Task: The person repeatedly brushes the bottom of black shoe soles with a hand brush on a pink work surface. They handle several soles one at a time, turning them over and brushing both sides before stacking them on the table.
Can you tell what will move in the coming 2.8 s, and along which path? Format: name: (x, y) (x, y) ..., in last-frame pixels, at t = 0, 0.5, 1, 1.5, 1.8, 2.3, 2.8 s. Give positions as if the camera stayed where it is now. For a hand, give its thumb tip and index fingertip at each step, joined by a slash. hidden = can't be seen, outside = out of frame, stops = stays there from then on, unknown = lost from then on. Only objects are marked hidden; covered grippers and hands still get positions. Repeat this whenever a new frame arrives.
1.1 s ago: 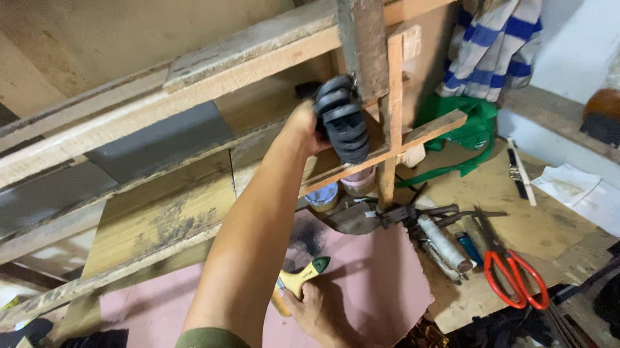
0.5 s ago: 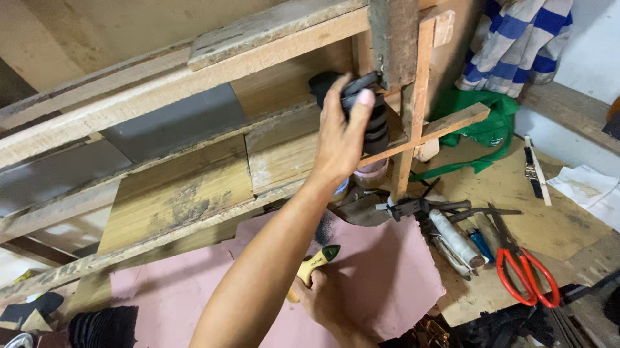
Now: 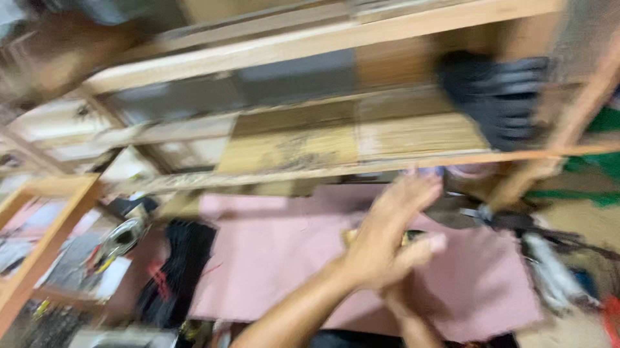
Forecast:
wide paintbrush with green-tipped handle: (378, 240) (392, 228) stops
left hand: (434, 246)/(426, 189) (193, 300)/(183, 282) (211, 286)/(207, 270) (212, 300)/(210, 286) (211, 297)/(207, 285) (204, 280)/(194, 269) (200, 292)/(197, 285)
right hand: (365, 252)/(373, 252) (373, 234)/(389, 246) (380, 231)/(395, 237) (378, 237)/(394, 244) (377, 234)/(393, 239) stops

